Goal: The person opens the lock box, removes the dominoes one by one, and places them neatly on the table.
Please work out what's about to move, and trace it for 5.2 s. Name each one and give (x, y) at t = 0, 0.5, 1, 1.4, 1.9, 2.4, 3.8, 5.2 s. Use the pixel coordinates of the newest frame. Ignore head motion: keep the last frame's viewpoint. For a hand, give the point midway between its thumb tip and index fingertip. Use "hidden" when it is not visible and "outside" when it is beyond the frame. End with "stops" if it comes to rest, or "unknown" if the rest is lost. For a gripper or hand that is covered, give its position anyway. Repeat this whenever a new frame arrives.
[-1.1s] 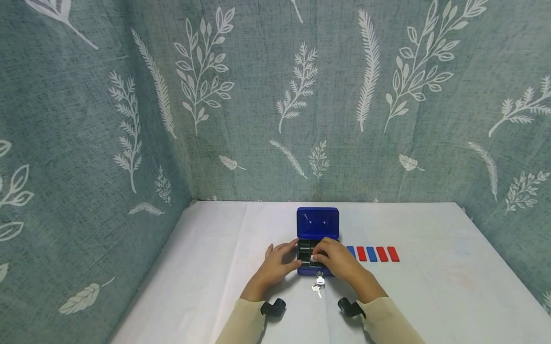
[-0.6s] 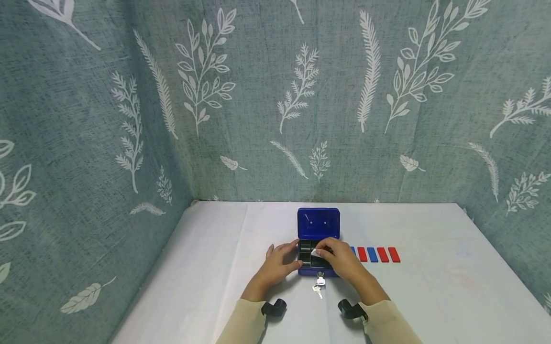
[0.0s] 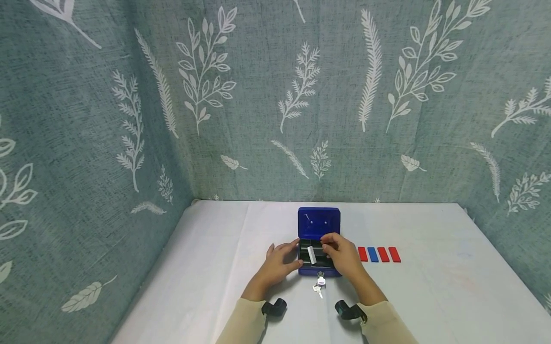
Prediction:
white domino: (312, 254) (306, 254) (310, 252) (315, 246) (318, 246) (325, 245) (343, 245) (376, 247)
right hand: (314, 243) (299, 253) (302, 249) (306, 243) (311, 243) (317, 241) (334, 241) (367, 243)

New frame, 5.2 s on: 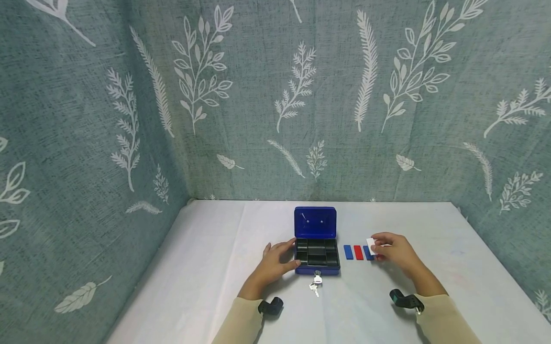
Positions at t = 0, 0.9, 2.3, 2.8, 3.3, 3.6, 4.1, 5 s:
white domino: (372, 246) (388, 246) (400, 250) stops
right hand: (363, 242) (379, 242) (392, 247) stops

